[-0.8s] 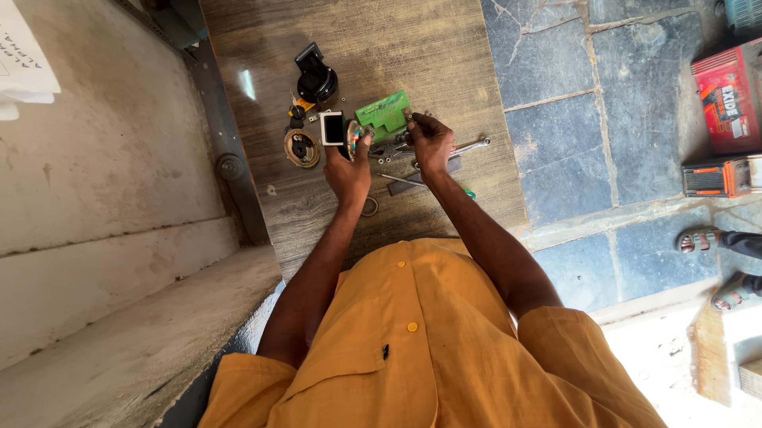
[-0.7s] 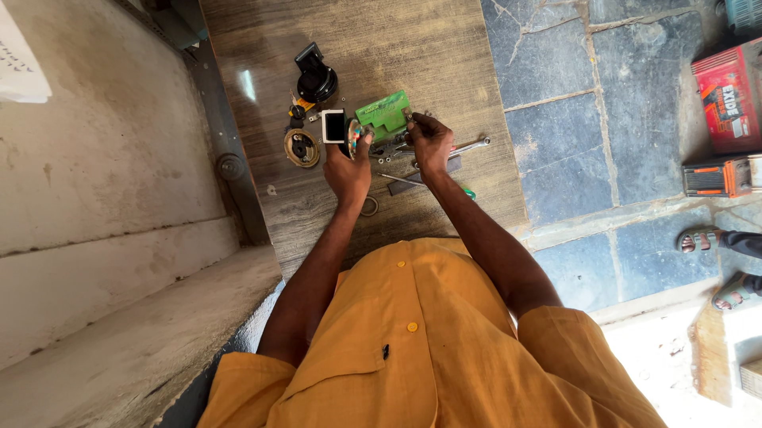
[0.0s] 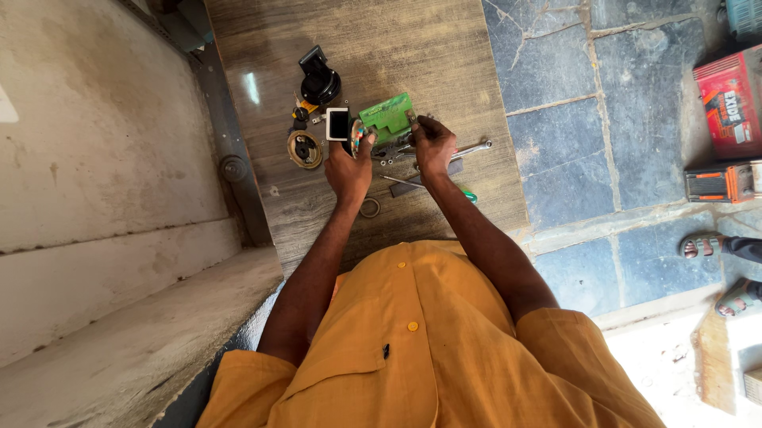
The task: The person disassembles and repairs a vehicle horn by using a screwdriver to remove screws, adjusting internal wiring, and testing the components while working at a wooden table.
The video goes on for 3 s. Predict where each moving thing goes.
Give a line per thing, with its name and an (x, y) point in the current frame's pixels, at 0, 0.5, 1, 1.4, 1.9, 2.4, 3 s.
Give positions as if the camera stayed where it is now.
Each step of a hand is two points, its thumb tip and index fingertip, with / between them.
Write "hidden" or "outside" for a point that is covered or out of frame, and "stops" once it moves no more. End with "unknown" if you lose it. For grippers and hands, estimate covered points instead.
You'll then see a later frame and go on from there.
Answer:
left hand: (371, 137)/(350, 134) (372, 137)/(350, 134) (373, 137)/(350, 134) (374, 136)/(349, 132) (376, 134)/(353, 127) (378, 136)/(354, 132) (387, 140)/(366, 127)
right hand: (415, 127)/(418, 119) (416, 128)/(419, 120) (415, 129)/(419, 120) (415, 126)/(418, 118) (418, 125)/(425, 116) (419, 126)/(424, 119) (418, 176)/(419, 172)

